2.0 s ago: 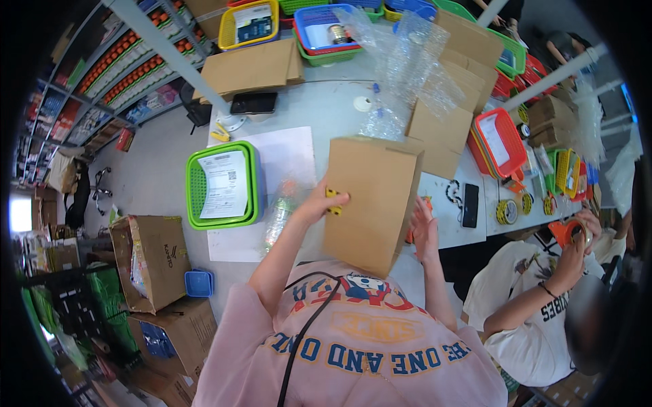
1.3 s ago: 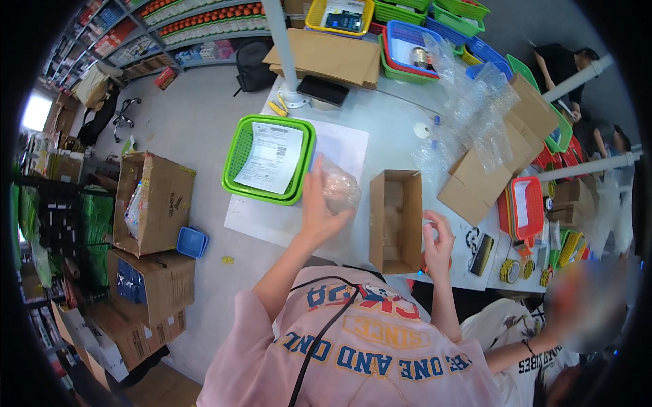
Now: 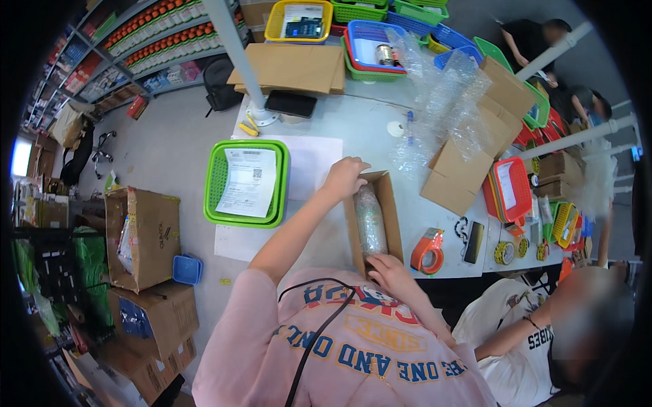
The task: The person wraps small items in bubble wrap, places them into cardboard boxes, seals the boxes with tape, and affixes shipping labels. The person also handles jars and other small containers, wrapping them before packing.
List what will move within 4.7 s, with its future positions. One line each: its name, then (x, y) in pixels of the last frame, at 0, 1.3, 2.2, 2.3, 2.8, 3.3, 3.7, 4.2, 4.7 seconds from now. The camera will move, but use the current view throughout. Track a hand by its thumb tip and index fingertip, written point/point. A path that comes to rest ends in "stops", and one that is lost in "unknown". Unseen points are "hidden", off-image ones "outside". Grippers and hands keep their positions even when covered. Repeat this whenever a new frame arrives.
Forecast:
small oblong cardboard box: (373, 224) (368, 223) (372, 226) (370, 224) (366, 218) (359, 226) (366, 223) (366, 235) (360, 215)
orange dispenser with yellow warning tape: (429, 251) (429, 251) (426, 235) (409, 227) (376, 224) (374, 208) (383, 259) (386, 311) (406, 280)
left hand: (362, 177)/(363, 175) (368, 190)/(371, 177) (368, 187)/(371, 176) (368, 187)/(370, 176) (372, 194)/(369, 196) (364, 174)/(359, 173) (372, 174)/(368, 151) (382, 186)/(387, 167) (366, 266)/(394, 255)
right hand: (371, 273)/(371, 257) (364, 254)/(386, 238) (409, 248)/(429, 242) (392, 245)/(416, 231) (365, 245)/(379, 226) (366, 225)/(376, 209) (374, 273)/(382, 255) (373, 326)/(383, 308) (399, 288)/(408, 275)

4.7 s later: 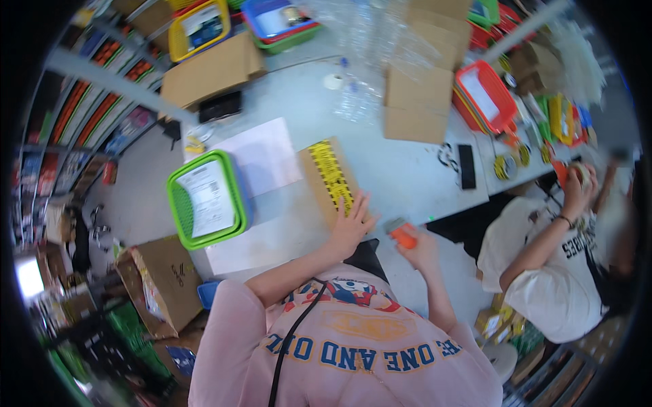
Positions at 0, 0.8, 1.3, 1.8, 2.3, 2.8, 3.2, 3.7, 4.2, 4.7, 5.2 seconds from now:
orange dispenser with yellow warning tape: (401, 234) (390, 178) (398, 182) stops
white printed shipping label: (207, 197) (207, 197) (207, 197) (214, 196) (205, 198) (204, 197) (200, 197) (275, 184) (359, 187) (367, 204) (369, 222)
left hand: (356, 233)/(379, 212) (218, 196)/(192, 189) (218, 186)/(188, 176) (210, 169)/(195, 183) (210, 176)/(199, 169) (240, 210)/(215, 184) (231, 208)/(213, 183) (304, 205)/(296, 189) (316, 201)/(307, 170) (322, 203)/(316, 191) (330, 208)/(328, 197)
right hand: (398, 244)/(403, 227) (382, 195)/(385, 174) (365, 202)/(365, 188) (360, 212)/(360, 198) (364, 211)/(364, 197) (352, 210)/(351, 197) (351, 212)/(350, 199) (318, 191)/(309, 177) (388, 217)/(386, 185) (394, 208)/(398, 196) (390, 221)/(395, 211)

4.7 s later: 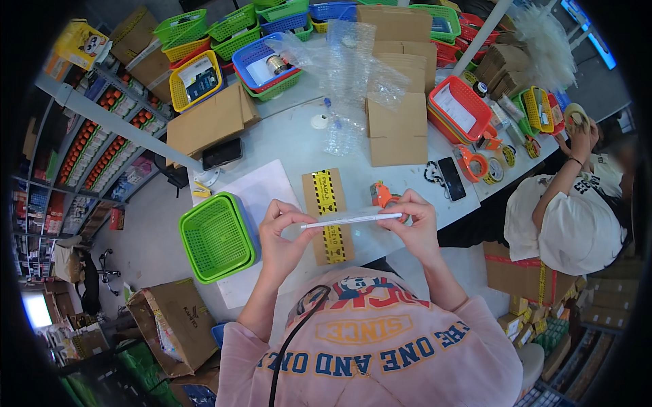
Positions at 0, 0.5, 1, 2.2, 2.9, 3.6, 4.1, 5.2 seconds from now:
small oblong cardboard box: (328, 214) (328, 214) (328, 214) (344, 218) (330, 224) stops
white printed shipping label: (350, 220) (354, 234) (313, 215) (330, 222) (330, 214) stops
left hand: (317, 228)/(310, 217) (323, 230)/(320, 220) (291, 225)/(294, 222) (307, 237)/(320, 226) (310, 230)/(306, 231) (313, 229)/(306, 237) (312, 236)/(305, 239) (328, 242)/(327, 232)
right hand: (380, 223)/(381, 212) (376, 234)/(379, 225) (386, 218)/(384, 211) (358, 241)/(350, 235) (355, 227)/(359, 228) (352, 225)/(361, 226) (352, 225)/(360, 225) (353, 235)/(351, 224)

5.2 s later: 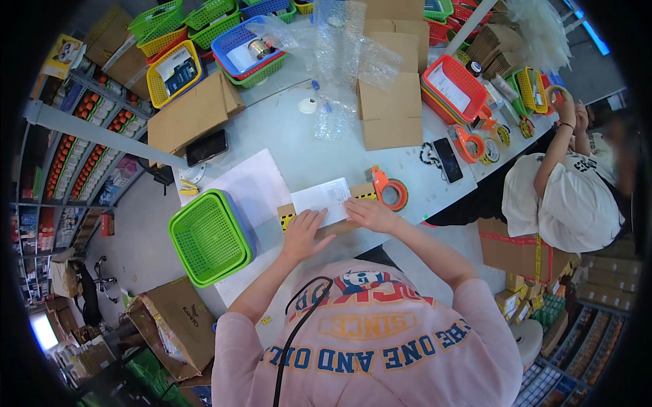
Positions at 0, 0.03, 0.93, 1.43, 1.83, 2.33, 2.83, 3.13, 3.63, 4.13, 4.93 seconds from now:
small oblong cardboard box: (329, 211) (329, 212) (318, 210) (312, 208) (313, 209) (327, 209) stops
white printed shipping label: (322, 201) (323, 201) (329, 214) (311, 209) (309, 210) (319, 211) stops
orange dispenser with clear tape: (467, 144) (467, 144) (467, 144) (467, 144) (467, 139) (467, 142) (502, 170) (489, 168) (479, 161) (513, 184) (510, 201)
left hand: (325, 230)/(323, 220) (324, 230)/(322, 221) (337, 236)/(352, 189) (330, 228)/(328, 185) (342, 209)/(319, 171) (379, 183)/(376, 155) (470, 169)/(468, 138) (459, 172)/(458, 159) (451, 159)/(445, 144) (479, 202)/(478, 153) (494, 164)/(496, 161)
right hand: (350, 220)/(348, 210) (349, 221)/(348, 210) (351, 190)/(353, 187) (424, 196)/(426, 195) (454, 156)/(456, 148) (457, 153)/(460, 150) (483, 203)/(488, 171) (471, 208)/(490, 160) (465, 192)/(472, 160) (494, 219)/(492, 195) (495, 207)/(493, 203)

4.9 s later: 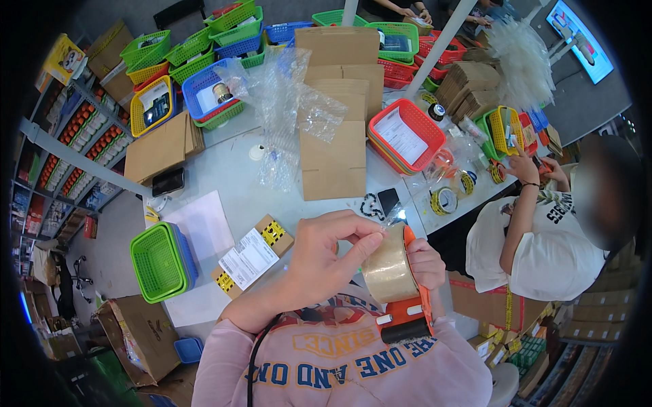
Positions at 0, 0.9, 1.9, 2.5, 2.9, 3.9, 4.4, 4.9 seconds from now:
orange dispenser with clear tape: (397, 280) (379, 266) (371, 255) (374, 240) (372, 246) (372, 232) (354, 239) (361, 238)
left hand: (375, 237)/(382, 234) (374, 235)/(376, 222) (372, 218)/(369, 217) (367, 219)/(365, 197) (368, 218)/(359, 202) (363, 223)/(350, 199) (361, 197)/(307, 168) (345, 197)/(291, 158)
right hand: (399, 280)/(401, 275) (380, 270)/(383, 267) (364, 265)/(371, 260) (367, 258)/(377, 251) (365, 262)/(374, 256) (359, 249)/(367, 245) (347, 256)/(359, 246) (359, 259)/(366, 249)

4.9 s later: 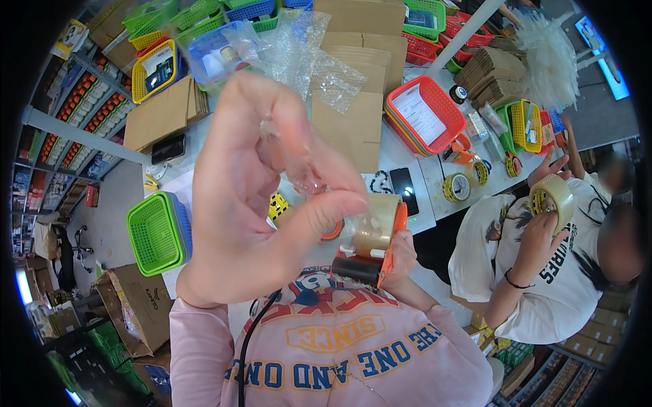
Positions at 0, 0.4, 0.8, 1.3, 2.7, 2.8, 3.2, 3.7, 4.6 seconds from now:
orange dispenser with clear tape: (373, 238) (373, 260) (416, 224) (423, 239) (481, 245) (480, 246) (472, 220) (446, 224) (428, 216)
left hand: (360, 194)/(289, 143) (399, 209)/(336, 144) (294, 318)/(96, 147) (243, 378)/(105, 396) (214, 344)/(169, 327) (227, 343)/(196, 338) (244, 274)/(229, 168) (421, 223)/(429, 189) (413, 199)/(418, 192)
right hand: (365, 246)/(373, 237) (357, 247)/(374, 236) (381, 237)/(406, 227) (405, 243)/(415, 235) (472, 249)/(479, 250) (471, 251)/(478, 250) (461, 228)/(478, 229) (430, 251)/(446, 226) (427, 231)/(436, 209)

